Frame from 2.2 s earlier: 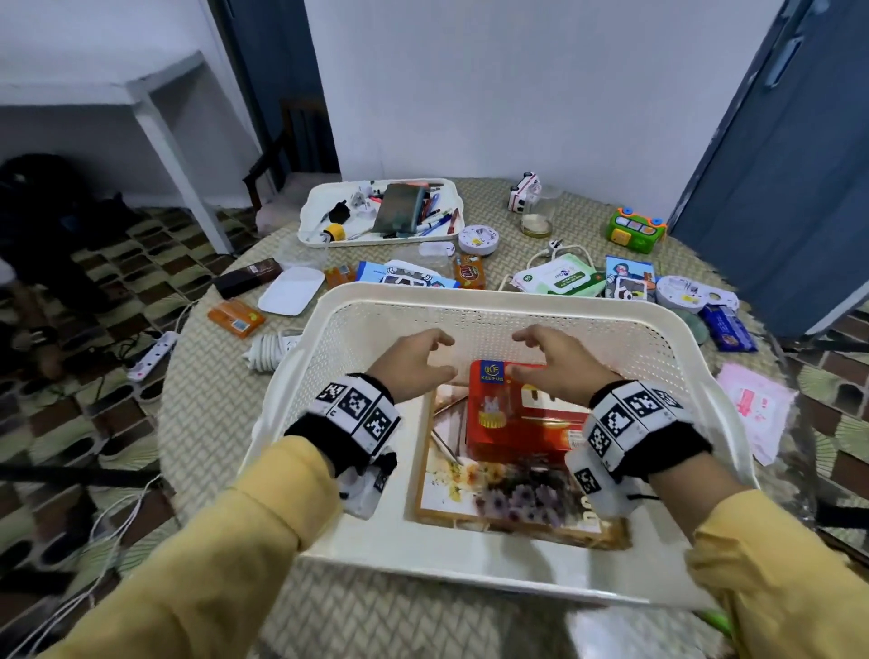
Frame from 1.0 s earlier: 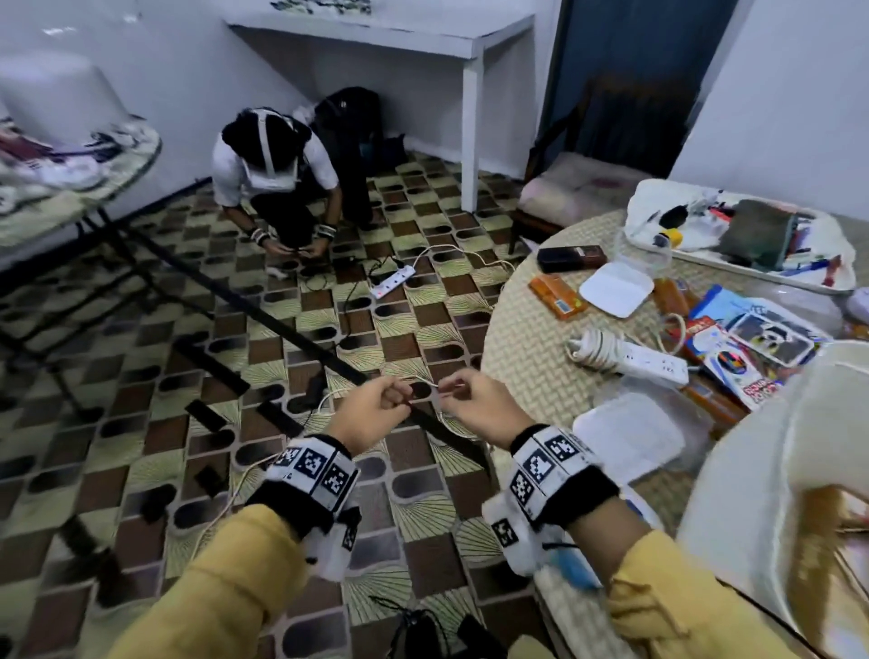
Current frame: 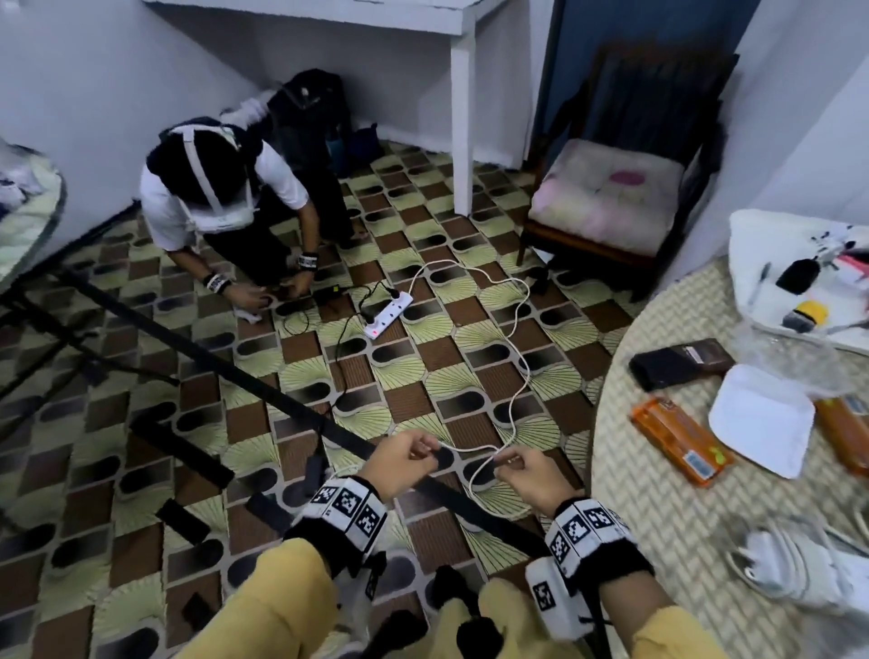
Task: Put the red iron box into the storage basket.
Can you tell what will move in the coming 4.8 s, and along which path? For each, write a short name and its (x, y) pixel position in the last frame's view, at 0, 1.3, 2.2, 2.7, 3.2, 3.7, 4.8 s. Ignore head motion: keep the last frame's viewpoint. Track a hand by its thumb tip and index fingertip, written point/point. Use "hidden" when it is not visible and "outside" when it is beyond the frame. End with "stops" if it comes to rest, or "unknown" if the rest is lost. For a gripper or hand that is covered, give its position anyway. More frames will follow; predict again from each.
white USB charger plug: hidden (826, 256) (826, 256) (826, 256) (825, 208) (784, 191) outside
round white plug adapter: hidden (852, 277) (852, 277) (852, 277) hidden hidden outside
white cube charger plug: hidden (835, 235) (835, 235) (835, 235) (835, 235) (828, 242) outside
left hand: (435, 459)/(439, 450) (585, 255)/(593, 257) (752, 225)/(763, 231) (832, 249)/(856, 248) (820, 217)/(824, 205) (798, 196)/(797, 190) outside
right hand: (498, 470)/(495, 464) (625, 285)/(627, 281) (793, 266)/(791, 255) (854, 281)/outside (861, 264)/outside (810, 229)/(839, 240) outside

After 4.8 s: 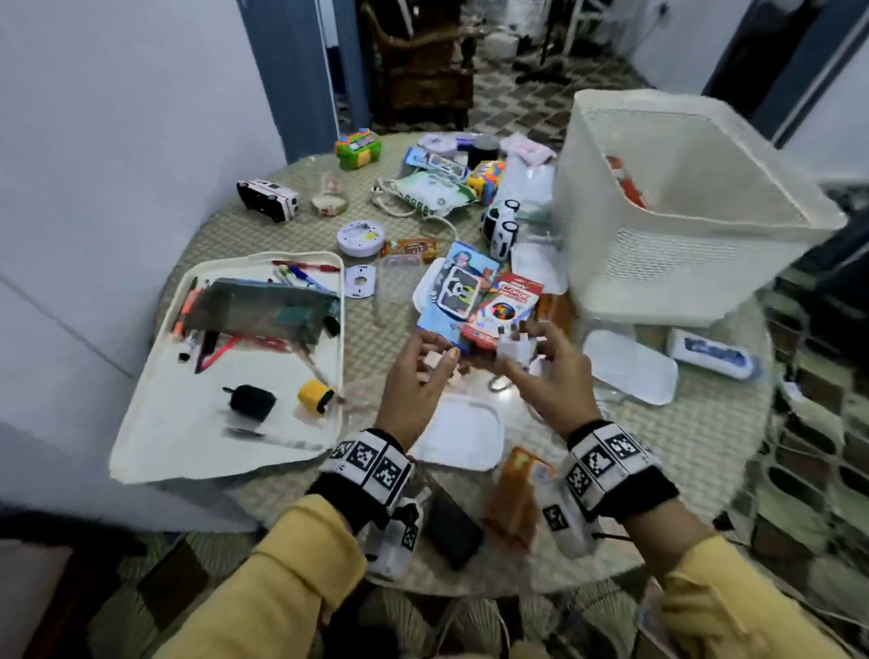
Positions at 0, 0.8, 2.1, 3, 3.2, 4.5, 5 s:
white USB charger plug: (434, 360) (647, 425) (832, 300) (849, 133) (832, 99) (653, 180) (642, 201)
round white plug adapter: (538, 367) (775, 491) outside outside (848, 118) (682, 163) (663, 204)
white cube charger plug: (516, 351) (749, 462) outside (854, 145) (830, 112) (670, 152) (668, 172)
left hand: (453, 353)/(449, 351) (680, 431)/(659, 426) (854, 304)/(849, 296) (866, 134)/(864, 124) (850, 98)/(842, 93) (661, 180)/(645, 170) (650, 201)/(633, 191)
right hand: (501, 360)/(519, 339) (734, 464)/(756, 447) (861, 321)/(865, 303) (846, 154)/(847, 138) (823, 120)/(820, 103) (683, 167)/(667, 175) (670, 210)/(647, 209)

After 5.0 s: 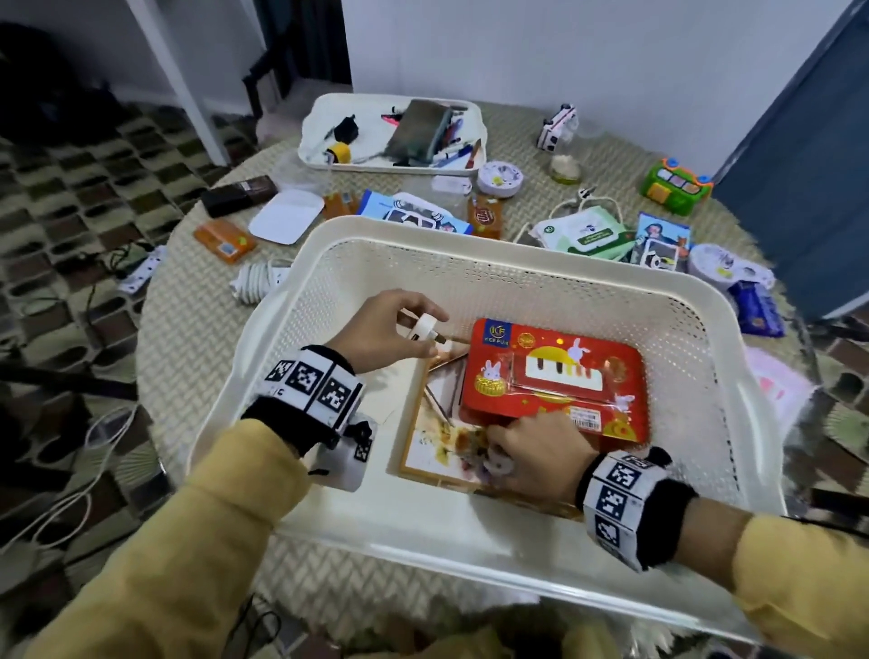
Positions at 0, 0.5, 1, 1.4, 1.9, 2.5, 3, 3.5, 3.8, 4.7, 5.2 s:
white USB charger plug: (424, 327) (421, 334) (416, 333) (416, 336) (419, 342) (420, 343) (452, 343) (551, 405) (606, 468) (620, 487) (628, 489)
round white plug adapter: (497, 461) (499, 465) (473, 523) (480, 527) (488, 539) (465, 531) stops
white cube charger plug: (524, 426) (506, 438) (488, 449) stops
left hand: (435, 353)/(444, 320) (427, 358)/(440, 327) (421, 357)/(434, 327) (419, 361)/(434, 332) (418, 363)/(433, 337) (419, 365)/(433, 336) (457, 362)/(471, 331) (553, 429)/(572, 396) (593, 499)/(619, 464) (610, 496)/(623, 475) (603, 511)/(641, 468)
right hand: (483, 468)/(499, 443) (492, 496)/(468, 460) (481, 528)/(454, 516) (487, 533)/(463, 532) (503, 534)/(502, 530) (483, 527)/(489, 528) (488, 458)/(471, 450) (761, 441)/(785, 395) (750, 470)/(764, 448) stops

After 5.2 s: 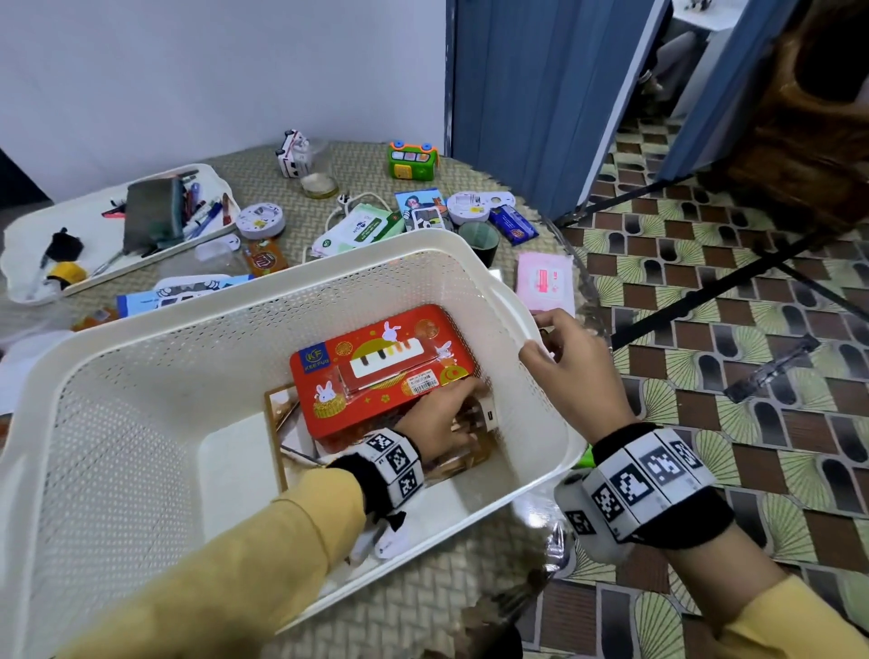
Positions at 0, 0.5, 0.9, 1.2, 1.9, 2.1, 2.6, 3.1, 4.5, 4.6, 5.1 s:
round white plug adapter: (392, 542) (389, 543) (429, 518) (483, 490) (490, 482) stops
white cube charger plug: (367, 461) (367, 461) (367, 461) (367, 461) (376, 463) (365, 468) (448, 452) (501, 467) stops
left hand: (479, 443)/(486, 391) (366, 558)/(407, 523) (418, 520)/(416, 508) (478, 495)/(476, 486) (398, 484)/(405, 432) (374, 497)/(392, 444) (444, 462)/(459, 446) (493, 474)/(515, 453) (479, 480)/(502, 446) (478, 474)/(498, 441) (472, 404)/(479, 379)

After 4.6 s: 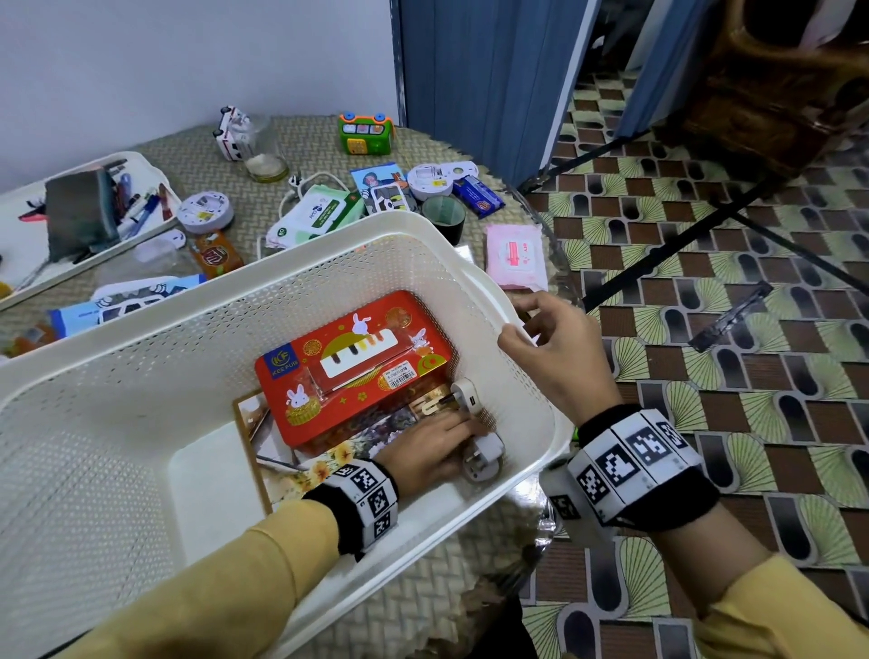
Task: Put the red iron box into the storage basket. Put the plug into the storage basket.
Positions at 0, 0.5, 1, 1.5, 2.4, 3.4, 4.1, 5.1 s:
left hand: (465, 460)/(482, 425) (453, 395)/(458, 367) (322, 415)/(312, 364) outside outside outside outside outside
right hand: (503, 326)/(506, 311) (505, 320)/(510, 299) (469, 357)/(459, 332) outside outside outside outside outside

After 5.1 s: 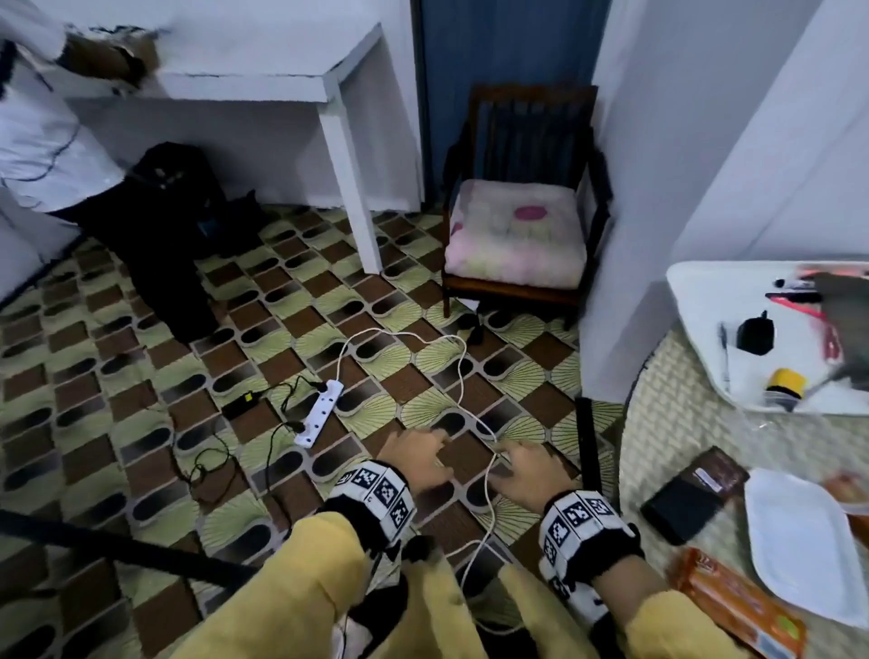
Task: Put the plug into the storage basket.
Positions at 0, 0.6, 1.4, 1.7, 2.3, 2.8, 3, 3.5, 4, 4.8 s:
black charger plug: (755, 334) (755, 334) (755, 334) (755, 334) (756, 338) (853, 372) outside outside outside outside
yellow and black plug: (785, 387) (785, 387) (785, 387) (788, 385) (820, 382) outside outside outside outside hidden
left hand: (454, 470)/(450, 439) (510, 348)/(520, 337) (677, 323)/(691, 328) (736, 308)/(757, 313) (744, 337)/(777, 341) (834, 385)/outside outside outside outside outside
right hand: (487, 475)/(493, 447) (551, 373)/(561, 366) (755, 363)/(754, 355) (789, 364)/(826, 381) (796, 361)/(833, 370) outside outside outside outside unknown

